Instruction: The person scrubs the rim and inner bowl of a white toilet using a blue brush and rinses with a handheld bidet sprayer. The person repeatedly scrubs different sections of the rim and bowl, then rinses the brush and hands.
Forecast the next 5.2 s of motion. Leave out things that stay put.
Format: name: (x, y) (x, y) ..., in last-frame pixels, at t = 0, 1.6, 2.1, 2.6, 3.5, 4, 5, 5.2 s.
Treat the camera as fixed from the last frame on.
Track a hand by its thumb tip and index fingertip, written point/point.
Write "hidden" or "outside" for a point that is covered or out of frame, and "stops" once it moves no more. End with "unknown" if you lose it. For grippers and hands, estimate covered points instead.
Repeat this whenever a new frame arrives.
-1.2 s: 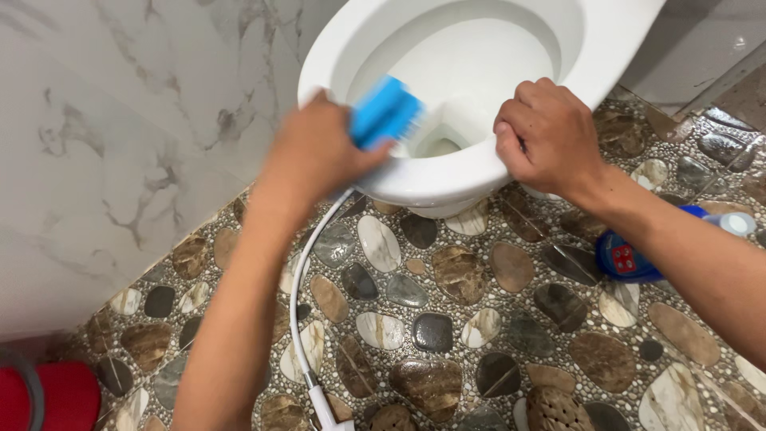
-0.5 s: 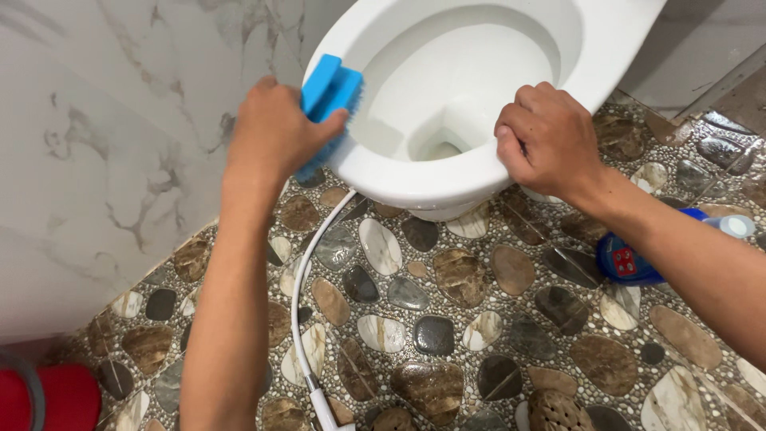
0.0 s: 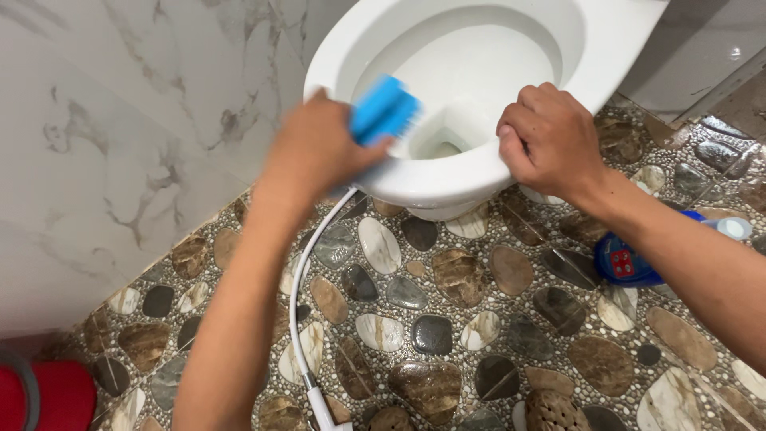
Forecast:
blue scrub brush: (376, 120) hidden (305, 34) (369, 67) (515, 141) (501, 177) (573, 70) (487, 168)
left hand: (387, 143)/(349, 136) (346, 121)/(347, 132) (347, 122)/(347, 133) (344, 116)/(347, 128) (406, 123)/(406, 119) (414, 132)/(411, 130) (411, 134)/(410, 133) (409, 134)/(410, 133)

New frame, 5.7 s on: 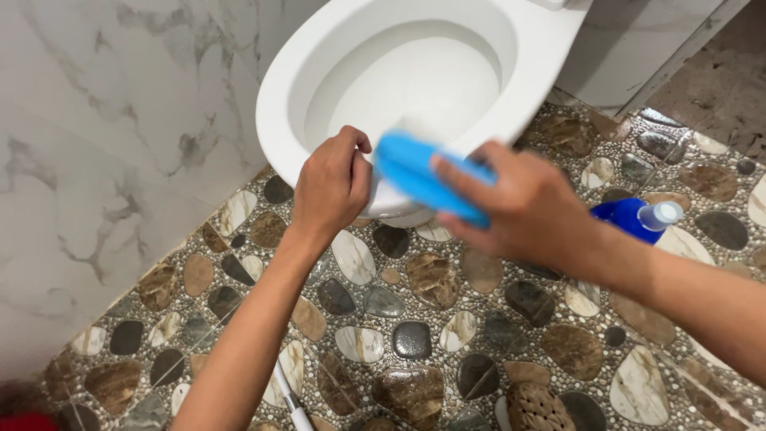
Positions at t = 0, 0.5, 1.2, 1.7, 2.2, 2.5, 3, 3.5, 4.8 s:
blue scrub brush: (433, 177) (520, 85) (513, 152) (573, 72) (513, 97) (372, 206) (370, 161) (408, 167) (402, 155)
left hand: (358, 152)/(361, 147) (358, 155)/(363, 148) (352, 153)/(359, 148) (355, 151)/(362, 146) (350, 146)/(352, 131) (352, 161)/(353, 130) (378, 187)/(362, 120) (404, 196)/(400, 127) (405, 188)/(400, 112)
right hand: (451, 204)/(439, 152) (523, 128)/(550, 75) (499, 180)/(531, 141) (546, 124)/(613, 47) (506, 149)/(511, 70) (378, 219)/(375, 172) (438, 152)/(416, 94) (453, 119)/(459, 129) (456, 121)/(471, 129)

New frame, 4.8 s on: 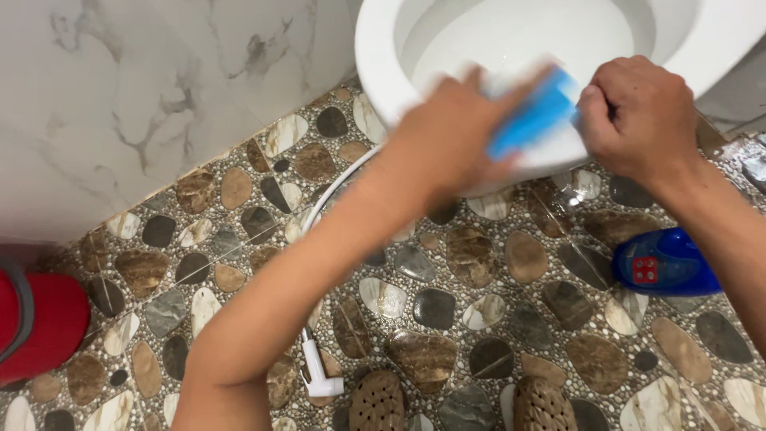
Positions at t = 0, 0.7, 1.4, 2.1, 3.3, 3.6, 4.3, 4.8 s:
blue scrub brush: (524, 117) (423, 49) (409, 39) (484, 94) (478, 91) (498, 106) (529, 134) (551, 120)
left hand: (510, 156)/(546, 63) (429, 90)/outside (423, 79)/outside (485, 132)/(506, 41) (472, 130)/(502, 43) (494, 141)/(534, 53) (515, 173)/(535, 85) (459, 89)/(457, 91)
right hand: (591, 95)/(602, 110) (592, 94)/(597, 115) (597, 100)/(597, 117) (594, 101)/(596, 117) (594, 94)/(597, 111) (598, 87)/(598, 98) (530, 170)/(534, 78) (562, 158)/(597, 95)

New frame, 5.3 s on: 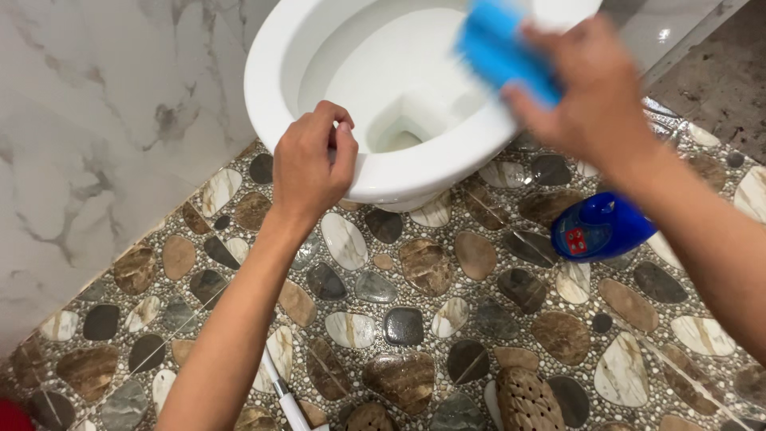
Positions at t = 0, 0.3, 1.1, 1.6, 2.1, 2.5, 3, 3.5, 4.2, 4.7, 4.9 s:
blue scrub brush: (510, 55) (523, 59) (593, 34) (471, 134) (582, 35) (451, 131) (475, 284) (488, 286) (481, 286) stops
white handheld bidet sprayer: (297, 417) (297, 417) (297, 417) (297, 417) (297, 417) (294, 381) (291, 325) (286, 250) (479, 147) (511, 104) (433, 215)
left hand: (344, 128)/(346, 126) (347, 127)/(348, 126) (346, 125)/(348, 125) (347, 124)/(349, 124) (356, 213)/(366, 200) (320, 404)/(321, 392) (317, 400)/(327, 396) (306, 277)/(307, 251) (460, 167)/(445, 159) (450, 156)/(439, 119) (317, 72)/(326, 47)
right hand: (512, 97)/(524, 43) (529, 101)/(545, 44) (595, 49)/(625, 9) (488, 175)/(494, 113) (576, 68)/(616, 18) (462, 174)/(463, 109) (511, 306)/(475, 258) (488, 288)/(475, 260) (464, 44)/(451, 75) (478, 138)/(474, 113) (434, 224)/(430, 205)

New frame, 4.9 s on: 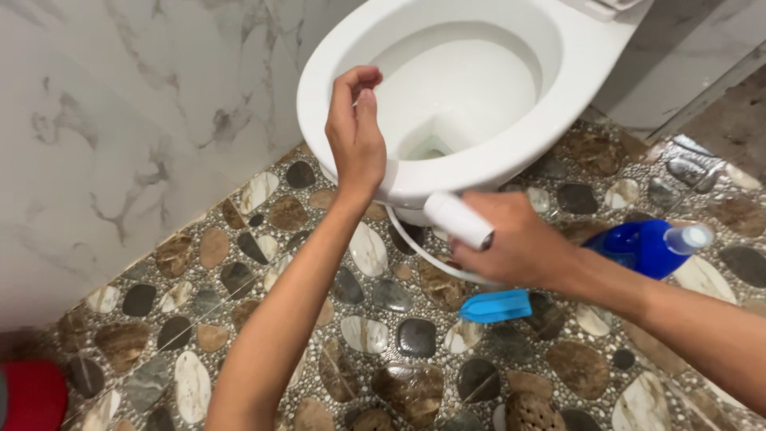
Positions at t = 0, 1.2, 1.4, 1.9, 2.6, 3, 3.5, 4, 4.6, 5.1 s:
white handheld bidet sprayer: (458, 224) (492, 69) (569, 39) (646, 122) (472, 234) (671, 97) (620, 64) (566, 31) (409, 190) (532, 204)
left hand: (366, 91)/(377, 70) (326, 126)/(301, 95) (331, 127)/(308, 93) (393, 130)/(392, 94) (411, 141)/(417, 130) (416, 151)/(420, 145) (414, 153)/(416, 146) (390, 142)/(393, 123) (309, 119)/(303, 96) (422, 144)/(424, 128)
right hand: (458, 237)/(455, 219) (486, 92)/(489, 87) (559, 61)/(555, 54) (625, 137)/(624, 134) (464, 251)/(468, 235) (643, 109)/(642, 123) (601, 78)/(600, 85) (549, 45)/(548, 41) (415, 212)/(419, 193) (526, 223)/(536, 215)

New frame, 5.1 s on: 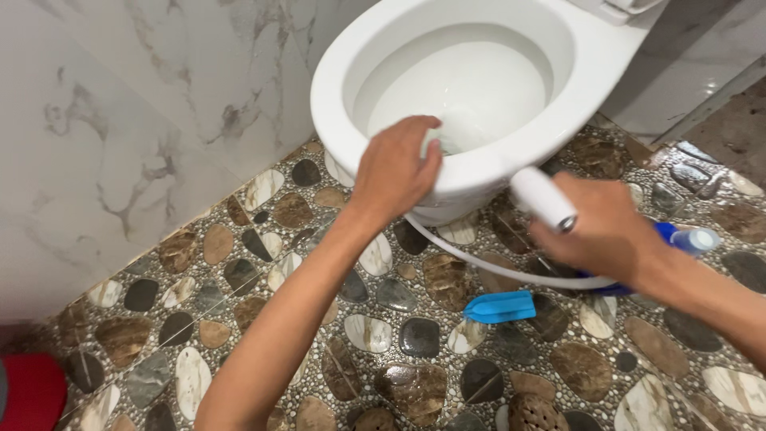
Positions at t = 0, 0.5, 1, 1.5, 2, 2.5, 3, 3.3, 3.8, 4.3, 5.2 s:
white handheld bidet sprayer: (543, 201) (620, 122) (525, 168) (540, 175) (504, 141) (538, 115) (466, 163) (469, 167) (436, 221) (437, 227) (507, 132)
left hand: (433, 139)/(435, 123) (526, 202)/(531, 167) (543, 215)/(519, 195) (552, 224)/(528, 205) (522, 180)/(506, 168) (454, 110)/(470, 113) (419, 69)/(456, 79) (456, 65)/(469, 93) (480, 89)/(468, 89) (480, 94)/(474, 89) (468, 103)/(464, 97)
right hand: (535, 220)/(545, 213) (586, 140)/(611, 112) (520, 40)/(499, 88) (479, 83)/(468, 92) (501, 68)/(480, 102) (514, 141)/(528, 129) (464, 184)/(482, 176) (467, 189)/(481, 177) (439, 246)/(452, 226) (444, 251)/(450, 225) (495, 163)/(512, 156)

